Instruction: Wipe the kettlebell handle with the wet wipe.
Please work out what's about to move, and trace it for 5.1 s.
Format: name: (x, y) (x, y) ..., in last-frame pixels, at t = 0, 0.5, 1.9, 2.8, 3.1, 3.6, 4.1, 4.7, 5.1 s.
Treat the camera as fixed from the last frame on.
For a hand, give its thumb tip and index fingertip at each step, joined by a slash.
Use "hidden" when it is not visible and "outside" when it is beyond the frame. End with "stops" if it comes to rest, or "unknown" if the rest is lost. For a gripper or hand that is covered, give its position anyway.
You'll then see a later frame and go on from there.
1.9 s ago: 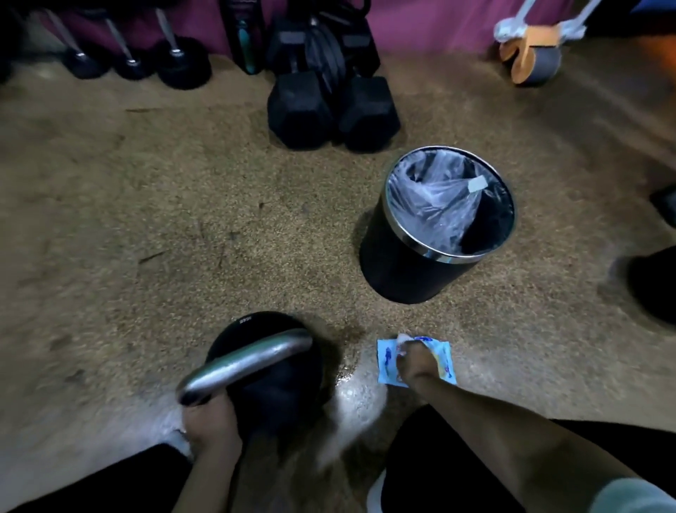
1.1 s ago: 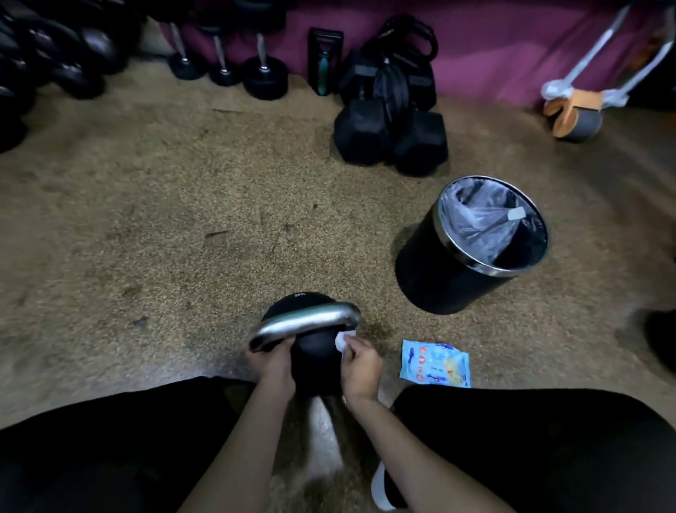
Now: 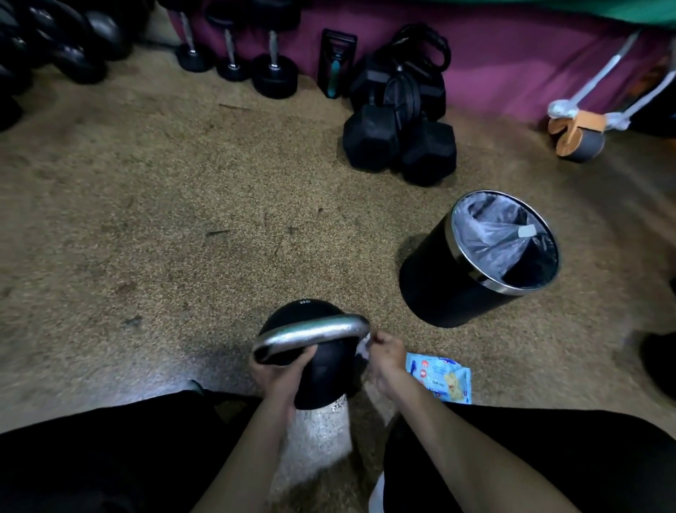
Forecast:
white wet wipe: (364, 345) (355, 315) hidden (358, 314) (371, 329) (369, 338) (367, 336) (361, 346) (357, 349)
left hand: (312, 344)/(268, 346) (309, 348)/(280, 352) (317, 347)/(267, 350) (311, 346)/(276, 354) (312, 347)/(277, 352) (309, 347)/(277, 348) stops
right hand: (366, 344)/(357, 336) (365, 324)/(350, 321) (369, 321)/(348, 317) (371, 322)/(354, 314) (374, 333)/(363, 324) (372, 342)/(362, 330) (369, 343)/(366, 327) (361, 344)/(361, 333) (358, 349)/(362, 342)

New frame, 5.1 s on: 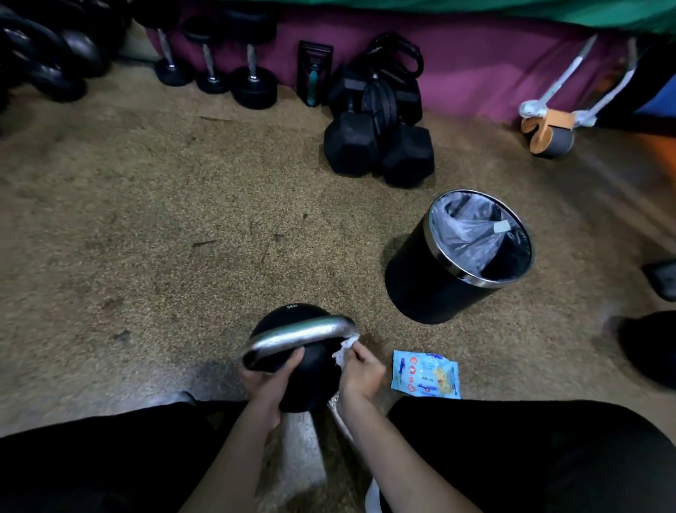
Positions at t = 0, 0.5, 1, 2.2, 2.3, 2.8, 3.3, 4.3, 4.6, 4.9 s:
white wet wipe: (344, 349) (350, 343) (355, 333) (353, 320) (357, 319) (358, 319) (355, 316) (358, 327) (351, 322) (351, 342)
left hand: (301, 351)/(269, 350) (299, 349)/(273, 354) (303, 351)/(257, 351) (300, 347)/(258, 351) (304, 347)/(256, 351) (306, 349)/(255, 351) (301, 355)/(253, 357) (293, 353)/(265, 356) unknown
right hand: (346, 349)/(349, 342) (352, 349)/(351, 334) (360, 339)/(353, 322) (364, 320)/(345, 315) (366, 321)/(349, 317) (369, 316)/(351, 315) (364, 310)/(346, 316) (369, 330)/(351, 318) (357, 326)/(343, 313) (357, 346)/(348, 331)

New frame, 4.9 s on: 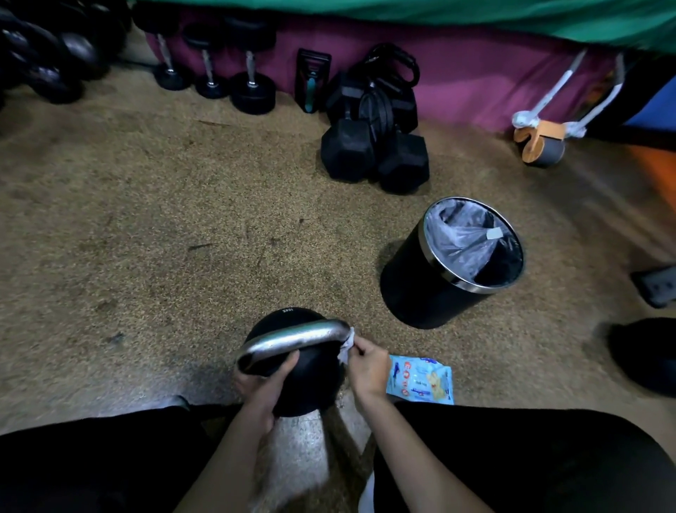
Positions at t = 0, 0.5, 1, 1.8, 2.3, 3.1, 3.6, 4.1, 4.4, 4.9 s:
white wet wipe: (346, 346) (340, 348) (348, 330) (351, 324) (350, 322) (345, 325) (351, 334) (346, 348) (348, 343) (349, 332)
left hand: (291, 356)/(267, 359) (292, 357)/(261, 355) (292, 357)/(261, 356) (299, 352)/(247, 358) (301, 354)/(250, 355) (296, 354)/(253, 355) (291, 353)/(255, 358) (295, 355)/(252, 353) (287, 358)/(265, 356) (292, 357)/(266, 354)
right hand: (352, 350)/(343, 335) (340, 346)/(340, 334) (355, 334)/(344, 324) (359, 317)/(338, 322) (357, 313)/(337, 322) (358, 325)/(338, 317) (356, 333)/(347, 326) (347, 343)/(345, 336) (351, 340)/(348, 335) (355, 333)/(348, 320)

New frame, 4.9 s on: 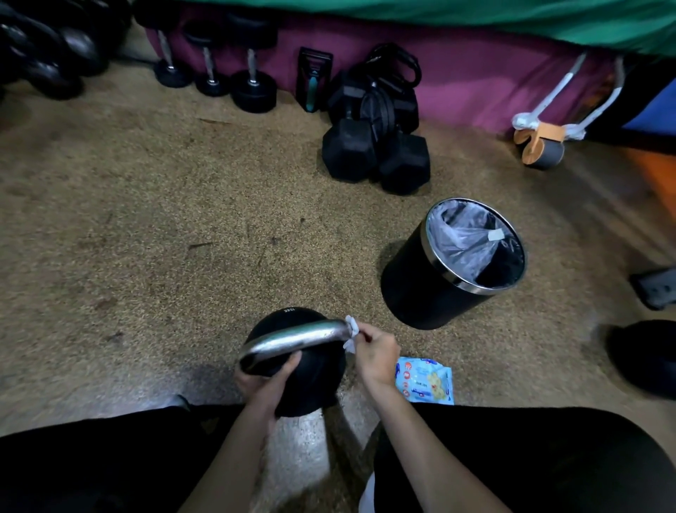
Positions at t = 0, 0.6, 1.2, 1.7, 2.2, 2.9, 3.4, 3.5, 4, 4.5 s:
white wet wipe: (351, 332) (350, 326) (342, 320) (352, 323) (348, 323) (347, 325) (354, 332) stops
left hand: (293, 357)/(266, 353) (291, 357)/(260, 355) (296, 355)/(258, 354) (296, 355)/(248, 354) (295, 352)/(257, 356) (297, 352)/(260, 355) (303, 350)/(255, 350) stops
right hand: (357, 333)/(350, 320) (359, 325)/(344, 319) (346, 315)/(330, 320) (341, 315)/(326, 321) (344, 313)/(326, 321) (359, 316)/(346, 313) (363, 330)/(349, 322) (361, 328)/(348, 319) stops

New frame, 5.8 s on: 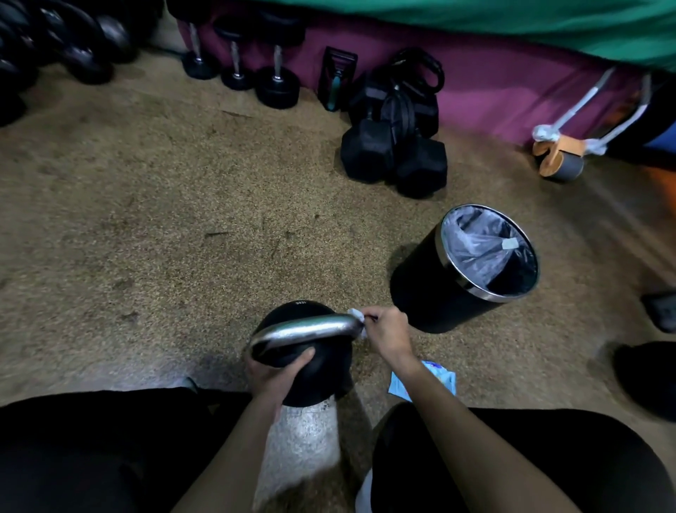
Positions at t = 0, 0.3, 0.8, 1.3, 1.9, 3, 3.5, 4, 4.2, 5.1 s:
white wet wipe: (358, 319) (360, 321) (361, 318) (359, 315) (349, 314) (359, 325) (362, 333) (353, 345) (343, 345) (351, 312)
right hand: (367, 319)/(353, 314) (373, 317)/(356, 315) (367, 313)/(351, 314) (361, 307)/(345, 315) (358, 309)/(340, 314) (367, 324)/(359, 314) (366, 335)/(361, 330) (355, 342)/(358, 344) (348, 343)/(352, 343) (362, 316)/(352, 307)

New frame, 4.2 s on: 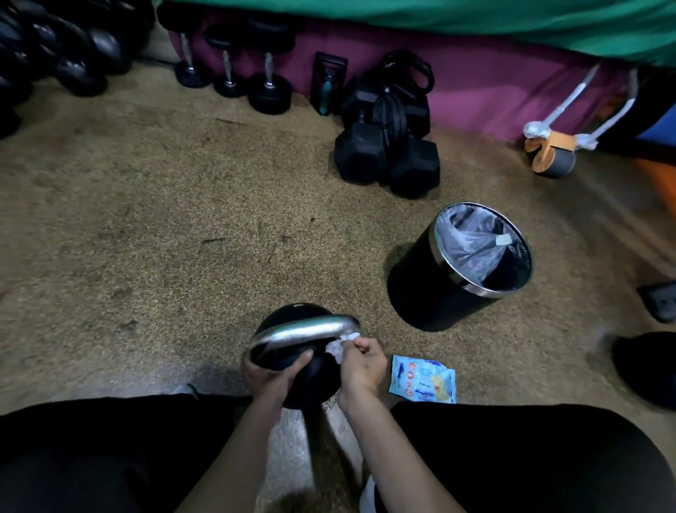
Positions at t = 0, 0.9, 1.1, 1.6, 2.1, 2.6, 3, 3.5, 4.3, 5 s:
white wet wipe: (340, 346) (347, 312) (354, 316) (344, 310) (357, 315) (353, 315) (353, 317) (356, 321) (358, 332) (351, 342)
right hand: (345, 343)/(349, 343) (358, 316)/(348, 308) (364, 316)/(351, 312) (345, 310)/(336, 311) (347, 315)/(334, 318) (355, 309)/(339, 314) (361, 309)/(344, 310) (367, 317)/(353, 313) (363, 328)/(359, 322) (358, 339)/(359, 337)

